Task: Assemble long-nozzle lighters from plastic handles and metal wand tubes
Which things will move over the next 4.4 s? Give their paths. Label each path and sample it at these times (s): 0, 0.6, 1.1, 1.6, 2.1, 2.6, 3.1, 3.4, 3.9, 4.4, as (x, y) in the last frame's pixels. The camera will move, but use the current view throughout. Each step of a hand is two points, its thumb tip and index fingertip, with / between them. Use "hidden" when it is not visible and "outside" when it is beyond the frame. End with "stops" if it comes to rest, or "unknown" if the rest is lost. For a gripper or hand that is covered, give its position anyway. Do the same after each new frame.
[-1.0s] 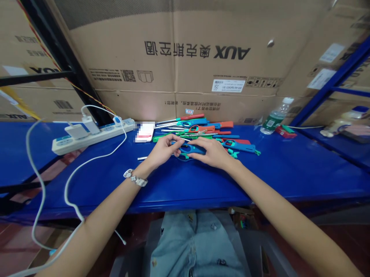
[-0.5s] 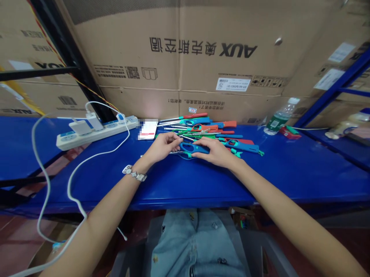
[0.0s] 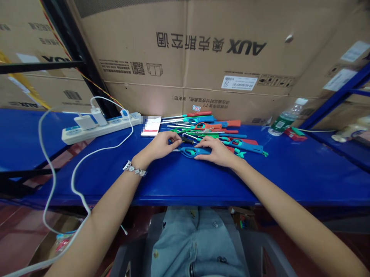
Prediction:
left hand: (180, 142)/(180, 145) (173, 151)/(179, 150) (172, 150)/(178, 151) (171, 150)/(175, 152) (172, 151)/(176, 154) (190, 159)/(190, 150) (194, 159)/(193, 151) (196, 158)/(196, 151) (195, 158)/(195, 151) (195, 157)/(191, 151)
right hand: (194, 158)/(193, 149) (191, 156)/(191, 148) (188, 155)/(188, 150) (188, 155)/(189, 150) (188, 156)/(188, 152) (188, 156)/(187, 150) (201, 147)/(199, 151) (199, 148)/(201, 153) (199, 147)/(202, 151) (195, 150)/(203, 154)

